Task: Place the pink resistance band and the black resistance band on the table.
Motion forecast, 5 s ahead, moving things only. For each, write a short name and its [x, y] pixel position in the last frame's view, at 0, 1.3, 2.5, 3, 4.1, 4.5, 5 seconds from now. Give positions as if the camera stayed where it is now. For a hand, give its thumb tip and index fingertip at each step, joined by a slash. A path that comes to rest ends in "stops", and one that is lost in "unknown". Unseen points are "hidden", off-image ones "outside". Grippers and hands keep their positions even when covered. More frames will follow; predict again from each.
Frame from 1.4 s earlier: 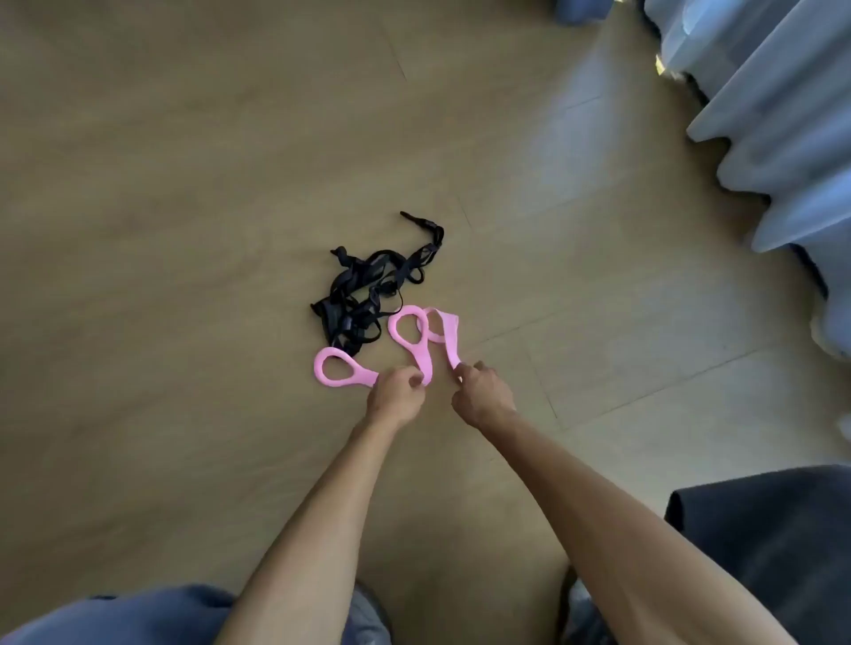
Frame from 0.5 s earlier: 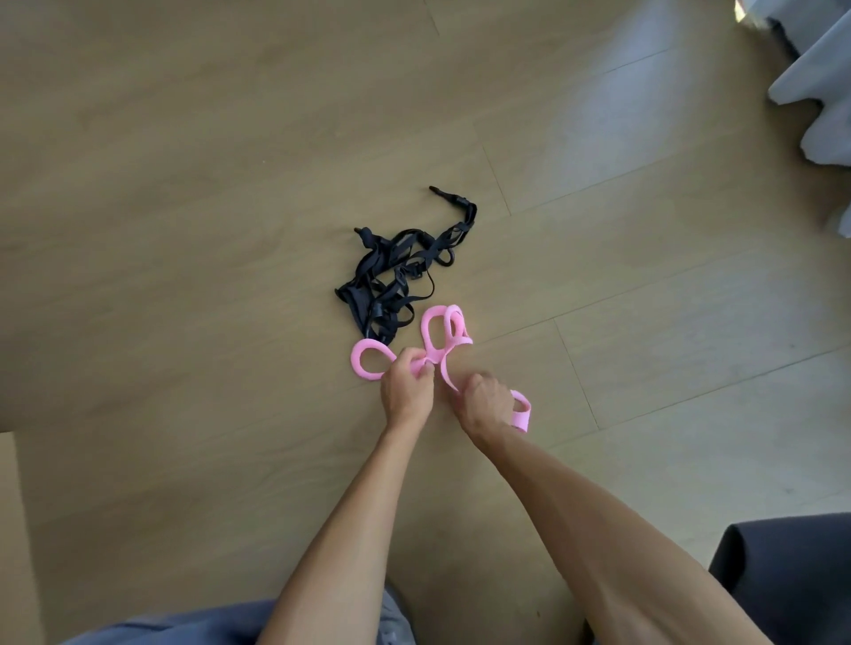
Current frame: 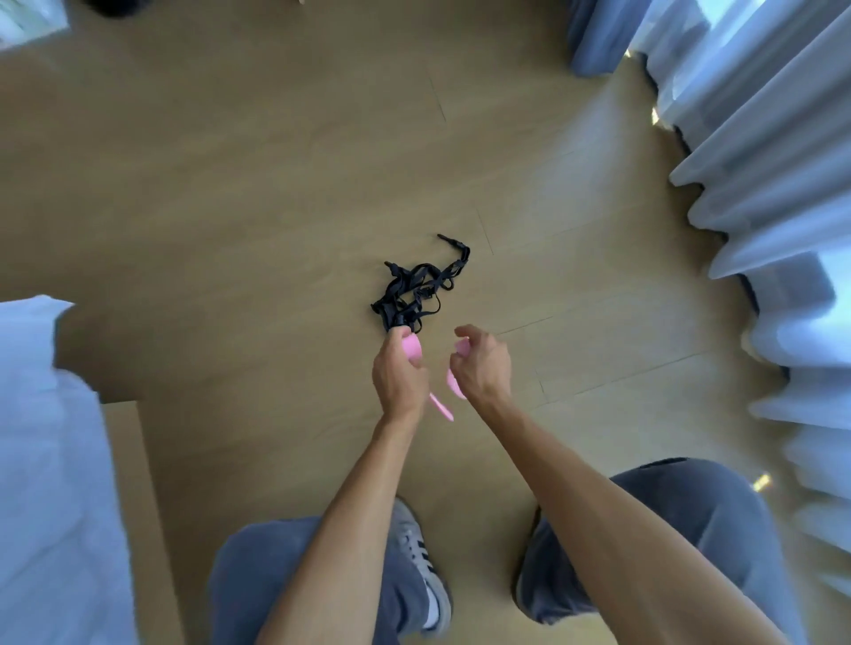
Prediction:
pink resistance band with loop handles: [418, 366] hidden hidden hidden outside outside outside
pink resistance band with loop handles: [459, 368] hidden hidden hidden outside outside outside

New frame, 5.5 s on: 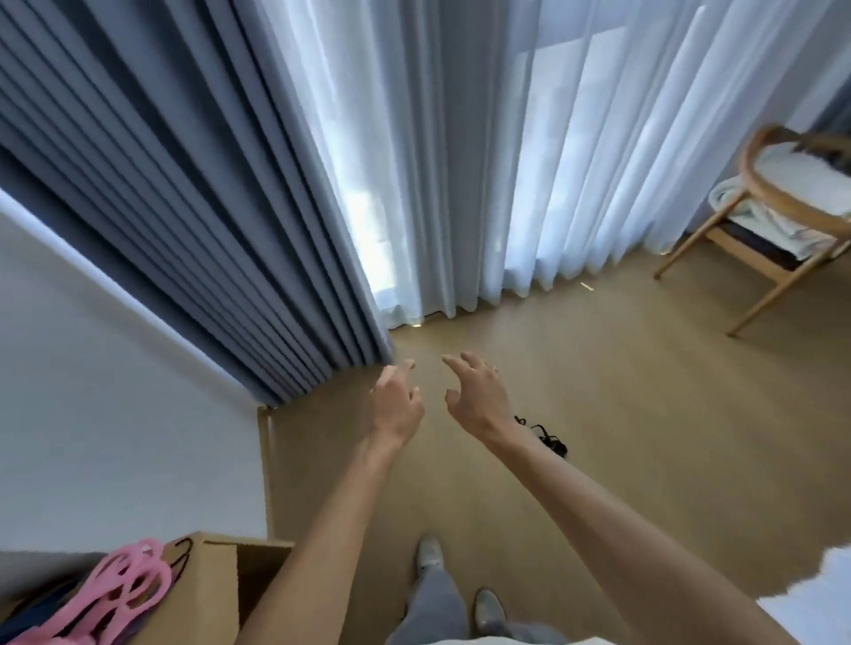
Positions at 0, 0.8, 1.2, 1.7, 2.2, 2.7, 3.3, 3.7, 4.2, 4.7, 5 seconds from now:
black resistance band with hooks: [521, 430] [521, 430] [521, 430] [521, 430] [521, 430] [517, 432] [514, 440] [515, 433] [515, 400] [523, 364] [509, 368]
black resistance band with hooks: [553, 444] [553, 444] [553, 444] [553, 444] [553, 444] [551, 447] [548, 440] [539, 435] [539, 424] [564, 358] [565, 345]
left hand: [413, 387]/[412, 359] [580, 309]/[584, 297] [596, 319]/[594, 304] [561, 387]/[557, 377] [528, 420]/[529, 415] [525, 443]/[526, 433] [512, 427]/[512, 429] [517, 422]/[519, 423] [520, 402]/[517, 401] [520, 359]/[517, 357] [497, 339]/[505, 344]
right hand: [454, 394]/[446, 358] [612, 311]/[609, 295] [635, 316]/[629, 301] [598, 381]/[590, 371] [558, 430]/[552, 427] [550, 463]/[547, 454] [554, 449]/[558, 435] [537, 445]/[542, 444] [545, 419]/[545, 416] [565, 362]/[566, 356] [544, 328]/[554, 329]

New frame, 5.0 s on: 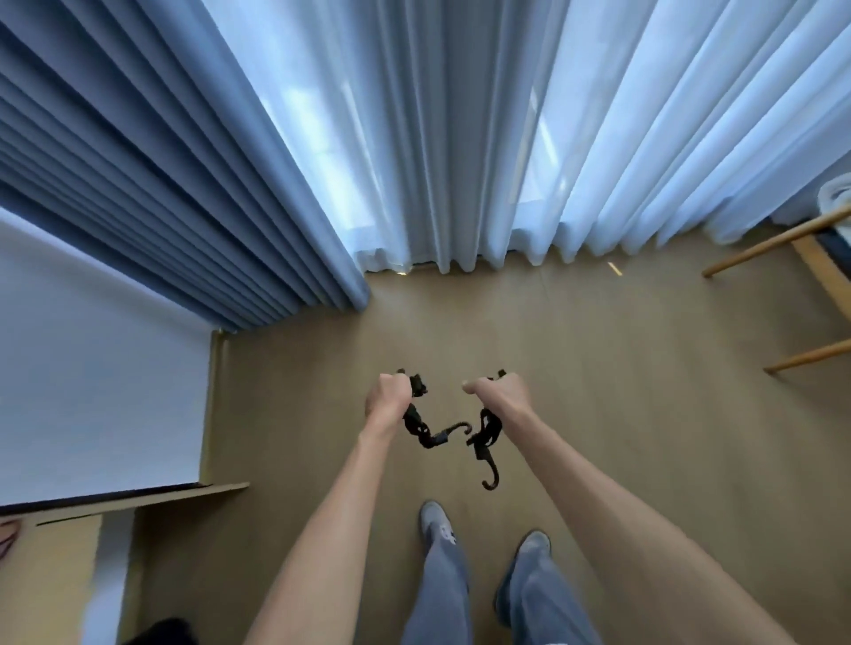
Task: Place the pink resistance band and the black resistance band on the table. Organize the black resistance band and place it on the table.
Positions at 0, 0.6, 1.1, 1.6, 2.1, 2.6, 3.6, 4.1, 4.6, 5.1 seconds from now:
black resistance band with hooks: [419, 419] hidden hidden hidden hidden hidden outside hidden hidden hidden
black resistance band with hooks: [488, 426] [54, 511] outside outside outside outside outside outside outside outside
left hand: [403, 387]/[415, 393] [124, 427]/[127, 426] outside outside outside outside outside outside outside outside
right hand: [468, 391]/[480, 397] [159, 394]/[175, 401] outside outside outside outside outside outside outside outside

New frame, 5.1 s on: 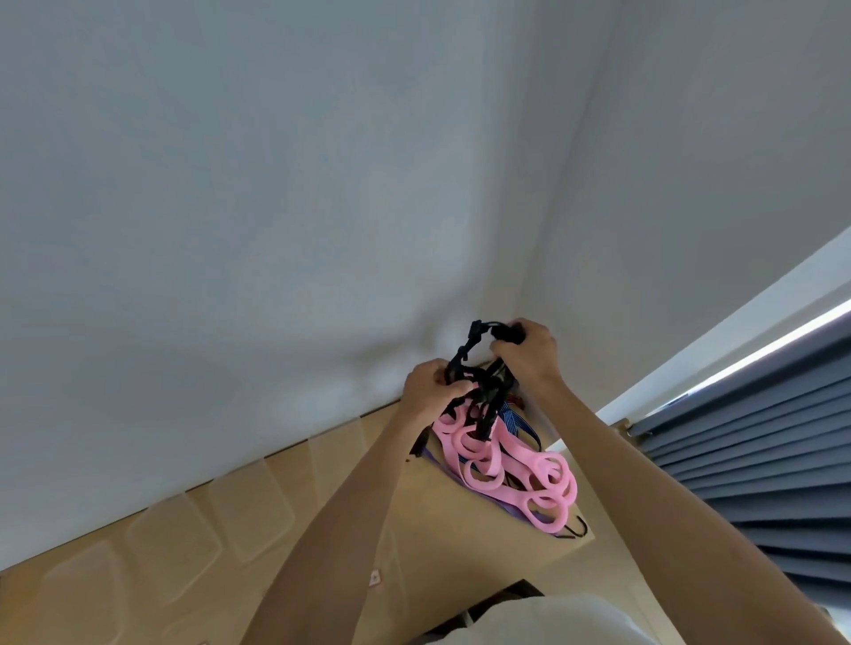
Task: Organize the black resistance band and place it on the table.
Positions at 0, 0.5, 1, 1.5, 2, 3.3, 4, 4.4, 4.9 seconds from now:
black resistance band with hooks: [468, 362] [453, 383] [452, 355] [449, 337] [443, 324] [416, 337] [403, 301] [403, 358] [400, 357]
black resistance band with hooks: [495, 382] [467, 409] [456, 395] [474, 369] [437, 375] [472, 422] [452, 432] stops
left hand: [470, 386]/[462, 383] [451, 371]/[446, 371] [432, 378]/[435, 356] [440, 326]/[443, 334] [447, 316]/[463, 301] [409, 312]/[421, 303] [380, 278]/[404, 278] [368, 351]/[360, 349] [384, 373]/[386, 364]
right hand: [496, 350]/[497, 340] [497, 363]/[485, 355] [472, 320]/[452, 305] [500, 349]/[489, 322] [434, 373]/[440, 363] [506, 397]/[511, 401] [402, 403]/[399, 389] [408, 354]/[391, 344] [422, 351]/[416, 353]

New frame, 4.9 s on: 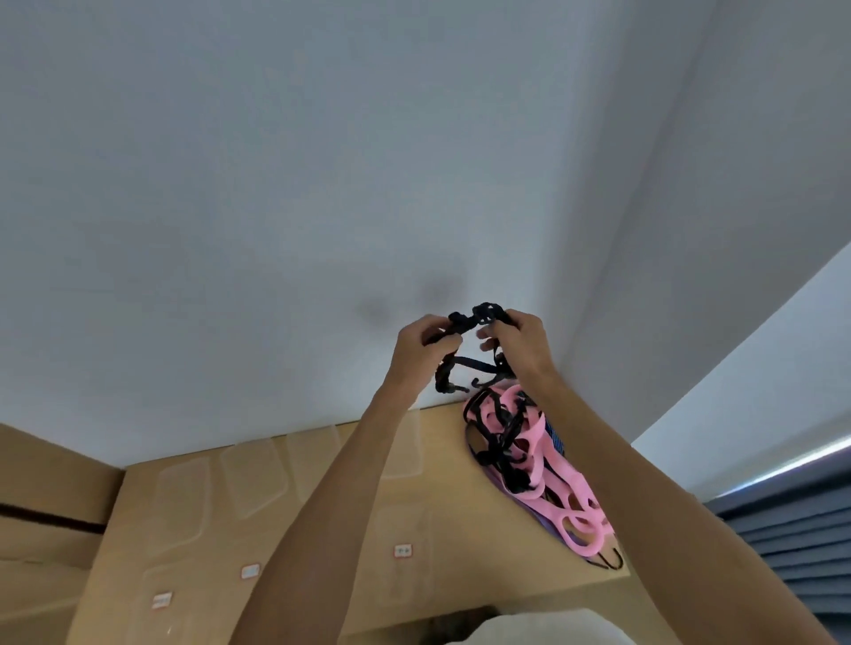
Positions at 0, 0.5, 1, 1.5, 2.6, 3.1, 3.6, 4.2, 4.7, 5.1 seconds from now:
black resistance band with hooks: [468, 339] [463, 355] [409, 464] [358, 527] [315, 535] [323, 535] stops
black resistance band with hooks: [500, 436] [500, 436] [500, 436] [500, 436] [500, 436] [500, 436] [500, 436] [497, 443] [492, 394] [483, 330]
left hand: [454, 342]/[457, 334] [450, 344]/[442, 333] [385, 459]/[385, 440] [337, 534]/[337, 513] [295, 547]/[305, 519] [366, 449]/[377, 432] [485, 439]/[497, 434] [495, 451]/[497, 446] [470, 406]/[488, 401] [490, 376]/[482, 345]
right hand: [487, 332]/[482, 333] [468, 394]/[473, 381] [431, 489]/[423, 468] [373, 550]/[372, 532] [321, 554]/[323, 529] [408, 464]/[414, 442] [521, 437]/[523, 432] [510, 461]/[500, 451] [495, 380]/[502, 382] [470, 288]/[465, 287]

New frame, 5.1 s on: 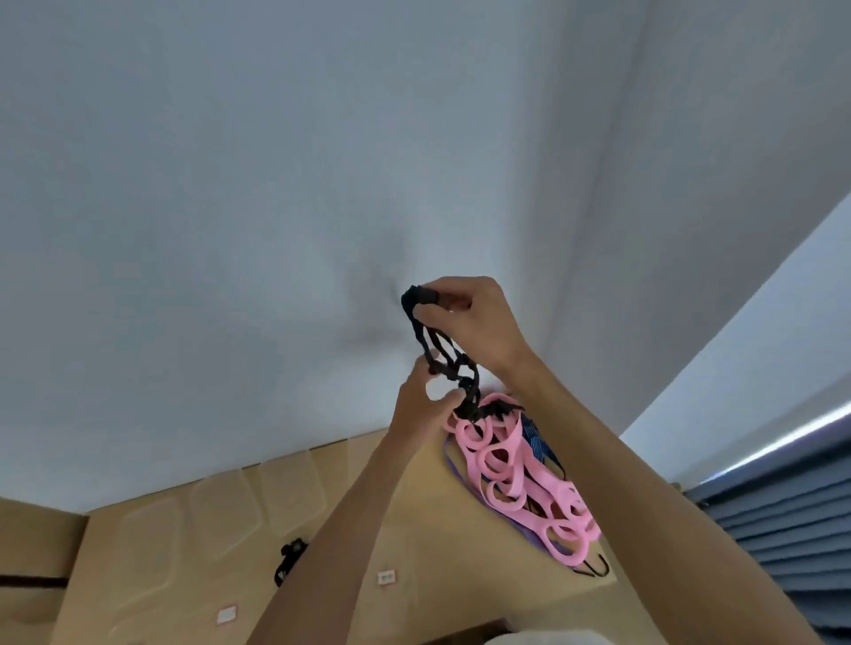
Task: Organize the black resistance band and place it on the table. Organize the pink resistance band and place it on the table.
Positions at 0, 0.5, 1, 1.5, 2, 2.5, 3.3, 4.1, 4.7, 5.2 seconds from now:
black resistance band with hooks: [444, 348] [452, 363] [495, 368] [477, 355] [393, 416] [356, 421] [306, 570] [300, 560] stops
left hand: [457, 394]/[447, 362] [477, 417]/[481, 425] [478, 364]/[507, 319] [494, 326]/[507, 295] [329, 475]/[339, 445] [330, 443]/[372, 442] [275, 578]/[290, 583] [309, 515]/[318, 505] [482, 450]/[485, 443] [519, 485]/[515, 480]
right hand: [421, 310]/[416, 310] [443, 339]/[445, 356] [538, 446]/[540, 452] [466, 441]/[473, 428] [428, 425]/[431, 424] [335, 408]/[338, 393] [301, 569]/[295, 574] [357, 519]/[356, 497] [535, 452]/[524, 441] [548, 481]/[533, 453]

